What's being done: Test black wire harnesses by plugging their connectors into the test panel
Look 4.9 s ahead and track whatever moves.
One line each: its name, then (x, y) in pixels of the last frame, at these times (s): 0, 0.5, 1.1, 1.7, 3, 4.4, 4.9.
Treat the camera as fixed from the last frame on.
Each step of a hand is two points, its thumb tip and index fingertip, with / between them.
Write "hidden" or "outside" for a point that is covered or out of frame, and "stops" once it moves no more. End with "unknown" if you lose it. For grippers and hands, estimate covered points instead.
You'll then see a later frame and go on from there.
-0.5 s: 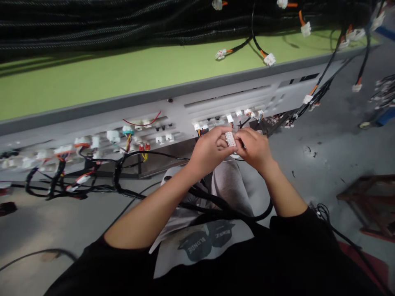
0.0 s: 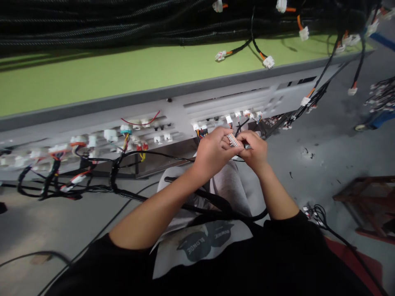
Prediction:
black wire harness with white connectors: (197, 194) (197, 194) (199, 191) (194, 195) (185, 193) (164, 195) (188, 171)
left hand: (242, 149)/(235, 134) (244, 151)/(239, 139) (243, 146)/(239, 136) (226, 151)/(225, 139) (80, 191)/(81, 177) outside outside
right hand: (236, 141)/(236, 144) (238, 144)/(239, 146) (236, 148)/(238, 144) (262, 112)/(262, 116) (261, 107)/(260, 115) (238, 122)/(237, 125) (241, 119)/(240, 119)

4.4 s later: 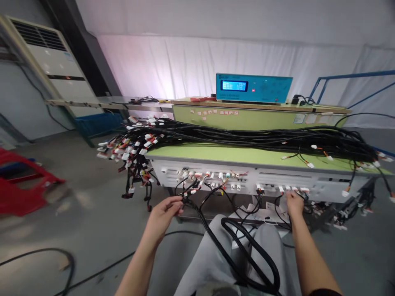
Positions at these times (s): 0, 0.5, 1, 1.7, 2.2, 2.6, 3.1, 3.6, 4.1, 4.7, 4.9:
left hand: (184, 201)/(182, 199) (166, 207)/(165, 204) (204, 183)/(204, 180) (206, 173)/(210, 176) (208, 173)/(210, 179) (210, 183)/(212, 180) (207, 190)/(211, 185) (208, 180)/(211, 181) (208, 176)/(210, 178) stops

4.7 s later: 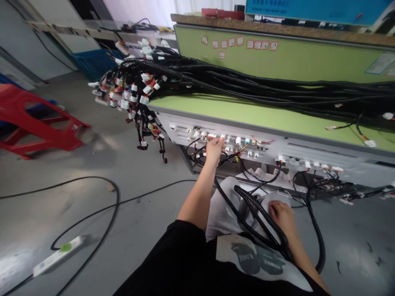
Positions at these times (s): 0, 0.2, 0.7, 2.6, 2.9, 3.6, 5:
black wire harness with white connectors: (243, 192) (243, 191) (244, 191) (242, 190) (242, 191) (235, 190) (232, 191)
left hand: (223, 137)/(224, 143) (224, 137)/(224, 144) (227, 135)/(226, 142) (214, 138)/(211, 142) (213, 139)/(213, 144) (208, 166)/(205, 163) (204, 172)/(204, 170)

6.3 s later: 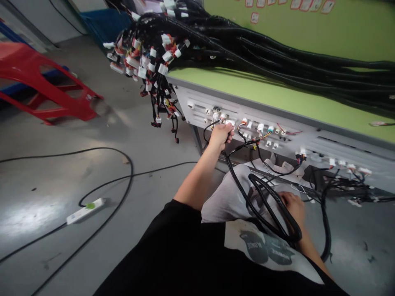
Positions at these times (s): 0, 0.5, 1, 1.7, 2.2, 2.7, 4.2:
left hand: (231, 124)/(233, 129) (234, 120)/(233, 126) (234, 123)/(233, 126) (216, 119)/(216, 123) (220, 123)/(221, 128) (226, 118)/(226, 127) unknown

